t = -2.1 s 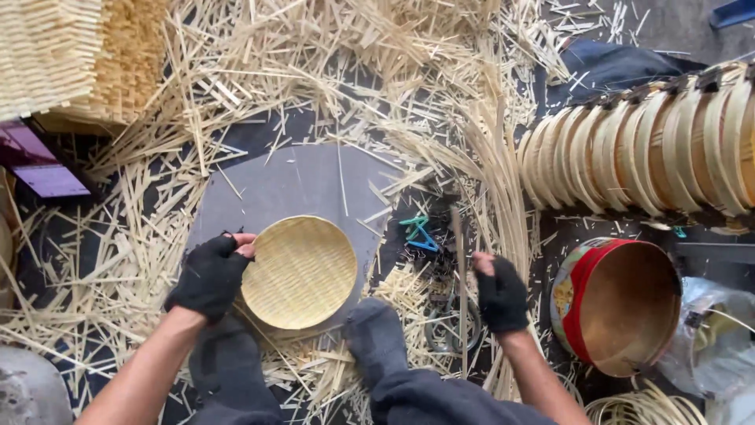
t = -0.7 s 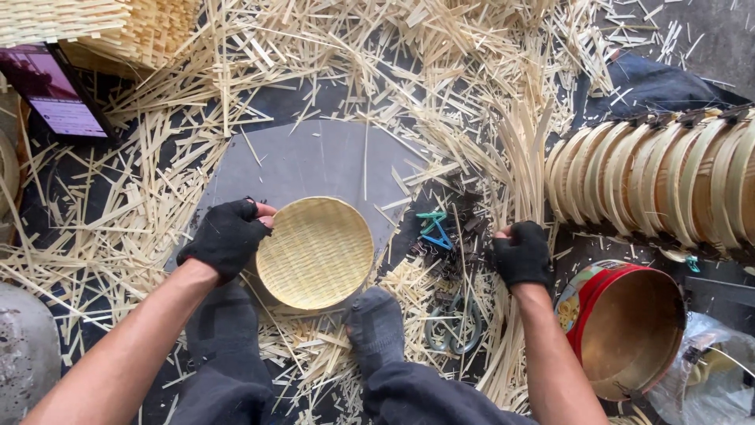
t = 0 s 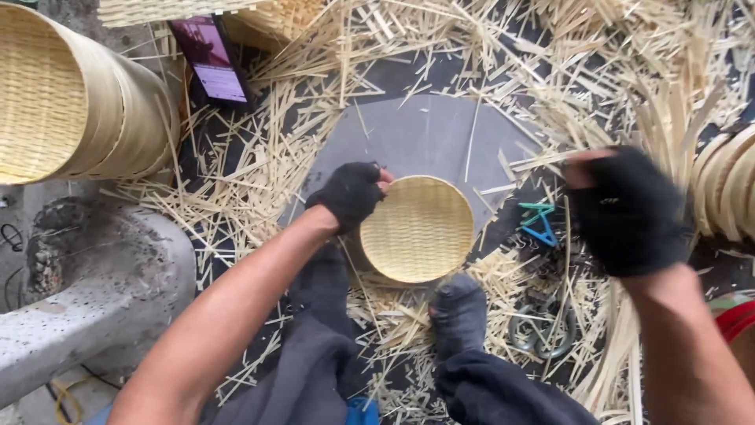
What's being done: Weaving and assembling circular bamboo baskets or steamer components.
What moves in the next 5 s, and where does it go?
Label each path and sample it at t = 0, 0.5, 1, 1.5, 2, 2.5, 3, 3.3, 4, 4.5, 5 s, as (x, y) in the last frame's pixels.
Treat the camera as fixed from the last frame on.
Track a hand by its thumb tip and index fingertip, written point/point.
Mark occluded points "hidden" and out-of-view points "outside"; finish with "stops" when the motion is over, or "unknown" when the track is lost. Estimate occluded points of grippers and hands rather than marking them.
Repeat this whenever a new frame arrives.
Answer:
round woven bamboo tray: (416, 229) (418, 235) (420, 231) (419, 233) (418, 235) (418, 238) (412, 237) (413, 237) (418, 234) (402, 243) (402, 239)
long thin bamboo rim strip: (625, 254) (610, 234) (570, 201) (521, 212) (534, 257) (532, 257) (503, 223) (504, 222) (552, 237) (546, 218) (473, 230)
black binder clip: hidden hidden hidden hidden hidden (602, 213) (417, 182) (407, 185) (406, 187) hidden hidden
right hand: (581, 171)/(584, 166) (517, 185)/(511, 178) (477, 194)/(471, 185) (453, 195)/(463, 196) (594, 210)/(592, 187) (603, 215)/(609, 208) (429, 190)/(426, 180) (426, 192)/(417, 186) (462, 199)/(459, 196) (460, 201)/(468, 198) (440, 207)/(443, 206)

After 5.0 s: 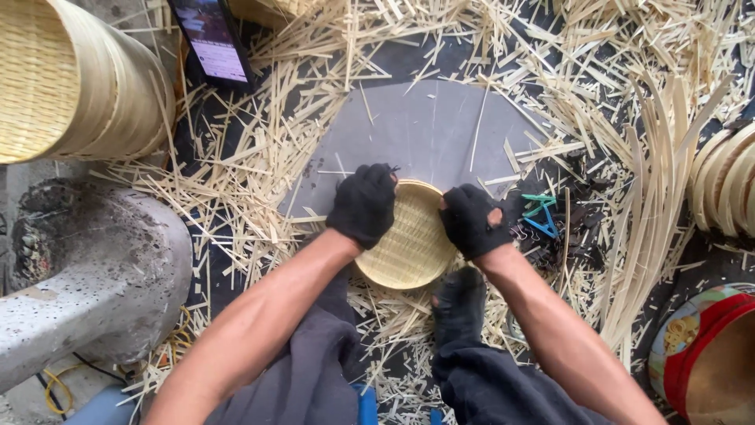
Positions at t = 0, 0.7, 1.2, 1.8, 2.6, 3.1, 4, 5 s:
round woven bamboo tray: (406, 235) (413, 236) (411, 232) (414, 242) (415, 239) (411, 245) (417, 247) (430, 239)
long thin bamboo rim strip: (478, 227) (513, 208) (456, 201) (431, 194) (416, 190) (437, 202) (421, 195) (423, 187)
black binder clip: hidden hidden hidden (379, 281) (413, 290) (413, 295) (463, 274) hidden
left hand: (394, 188)/(391, 185) (401, 189)/(402, 178) (399, 186)/(397, 178) (406, 195)/(401, 188) (395, 198)/(385, 185) (405, 194)/(402, 190) (406, 198)/(404, 191) (396, 204)/(390, 197)
right hand: (444, 203)/(447, 202) (454, 193)/(458, 194) (455, 206)/(457, 205) (442, 206)/(443, 200) (438, 202)/(441, 199) (472, 232)/(476, 228) (436, 203)/(439, 199) (452, 200)/(457, 199)

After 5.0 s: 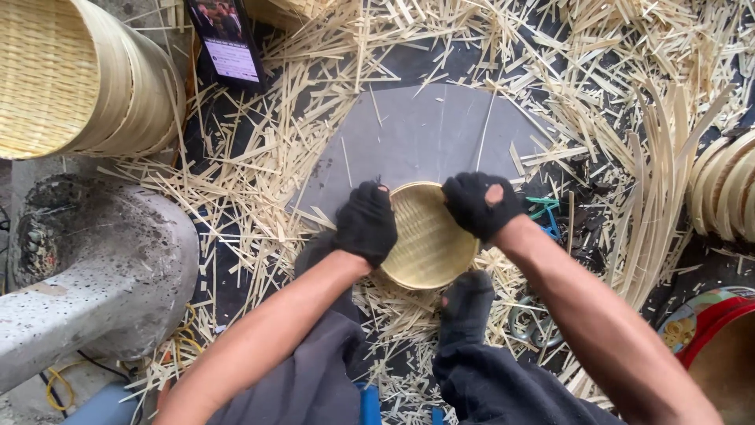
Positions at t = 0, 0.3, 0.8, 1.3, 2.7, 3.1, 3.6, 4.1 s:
long thin bamboo rim strip: (419, 183) (417, 186) (421, 185) (430, 188) (435, 187) (429, 185) (427, 190) hidden
left hand: (391, 200)/(386, 192) (408, 194)/(400, 184) (401, 196)/(396, 188) (406, 189)/(406, 182) (407, 194)/(415, 185) (411, 198)/(416, 192) (405, 204)/(415, 193) (365, 262)/(387, 193)
right hand: (447, 197)/(452, 195) (434, 190)/(434, 191) (446, 194)/(445, 198) (452, 196)/(455, 193) (458, 215)/(466, 200) (445, 197)/(442, 186) (471, 245)/(463, 206) (463, 254)/(453, 204)

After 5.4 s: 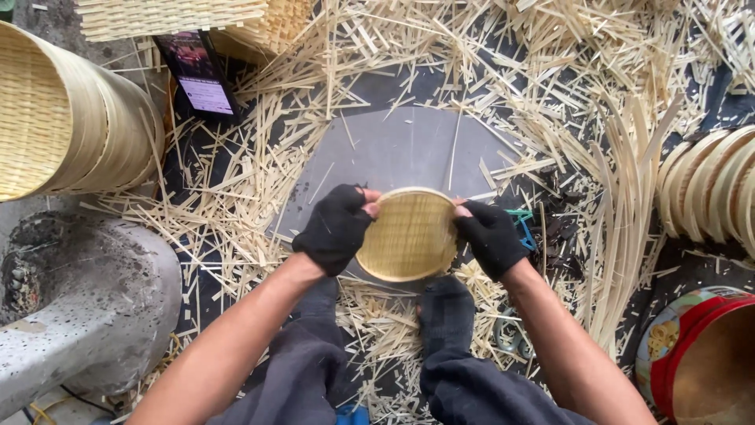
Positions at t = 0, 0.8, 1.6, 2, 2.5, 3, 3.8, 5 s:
round woven bamboo tray: (407, 234) (405, 234) (398, 245) (406, 244) (421, 242) (418, 249) (412, 243) (396, 237)
black binder clip: (453, 229) (450, 258) (379, 283) (376, 276) (378, 268) hidden hidden hidden
left hand: (377, 201)/(381, 193) (389, 208)/(393, 199) (392, 217)/(392, 206) (393, 225)/(396, 212) (388, 228)/(392, 210) (384, 246)/(395, 225) (362, 242)/(367, 225) (366, 214)/(367, 201)
right hand: (459, 208)/(450, 207) (418, 201)/(411, 188) (409, 216)/(401, 208) (422, 222)/(411, 205) (452, 222)/(440, 207) (452, 244)/(444, 215) (458, 266)/(457, 248) (436, 207)/(429, 197)

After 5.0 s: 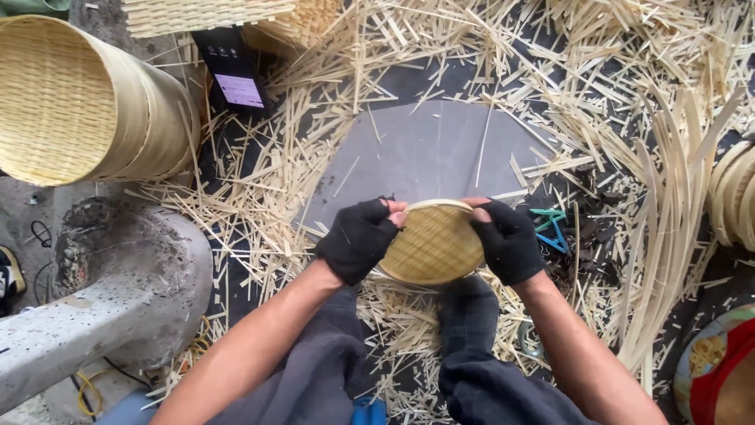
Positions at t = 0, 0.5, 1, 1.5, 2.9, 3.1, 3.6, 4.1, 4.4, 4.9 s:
round woven bamboo tray: (432, 242) (430, 251) (443, 264) (448, 261) (473, 225) (475, 224) (474, 219) (451, 232) (446, 233) (443, 237)
black binder clip: hidden hidden (448, 255) (458, 246) (504, 180) (505, 178) (505, 172) (478, 188) (466, 186) (462, 192)
left hand: (402, 217)/(404, 204) (424, 229)/(423, 217) (427, 260)/(446, 237) (430, 253)/(436, 230) (222, 81)/(222, 92) (234, 92)/(220, 95) (223, 81)/(219, 94) (339, 196)/(330, 172) (395, 259)/(409, 187) (392, 271)/(431, 188)
right hand: (474, 213)/(468, 202) (443, 223)/(438, 212) (467, 256)/(456, 237) (479, 248)/(465, 234) (513, 221)/(523, 190) (513, 220)/(523, 188) (514, 215)/(524, 184) (504, 221)/(504, 197) (489, 264)/(506, 205) (475, 282)/(481, 199)

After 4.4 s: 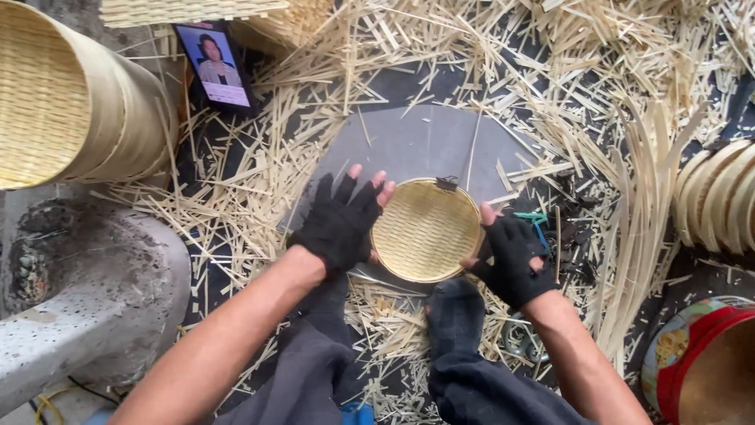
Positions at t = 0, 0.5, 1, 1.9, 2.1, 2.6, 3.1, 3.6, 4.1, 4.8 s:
round woven bamboo tray: (426, 230) (423, 235) (416, 238) (413, 234) (418, 237) (415, 235) (420, 237) (412, 222) (403, 235) (401, 243)
black binder clip: (446, 184) (442, 189) (433, 190) hidden hidden hidden hidden (463, 247) (446, 266) (435, 281)
left hand: (376, 256)/(390, 184) (372, 268)/(412, 185) (371, 268)/(407, 181) (369, 221)/(364, 195) (379, 211)/(393, 183) (389, 201)/(384, 187) (386, 205)/(391, 197) (361, 202)/(366, 193) (357, 207)/(359, 201) (373, 209)/(377, 190)
right hand: (468, 261)/(485, 203) (454, 279)/(461, 197) (449, 272)/(457, 199) (452, 204)/(452, 191) (445, 202)/(446, 195) (447, 200)/(448, 199) (451, 200)/(441, 187) (469, 200)/(456, 189) (454, 225)/(449, 218) (428, 208)/(412, 187)

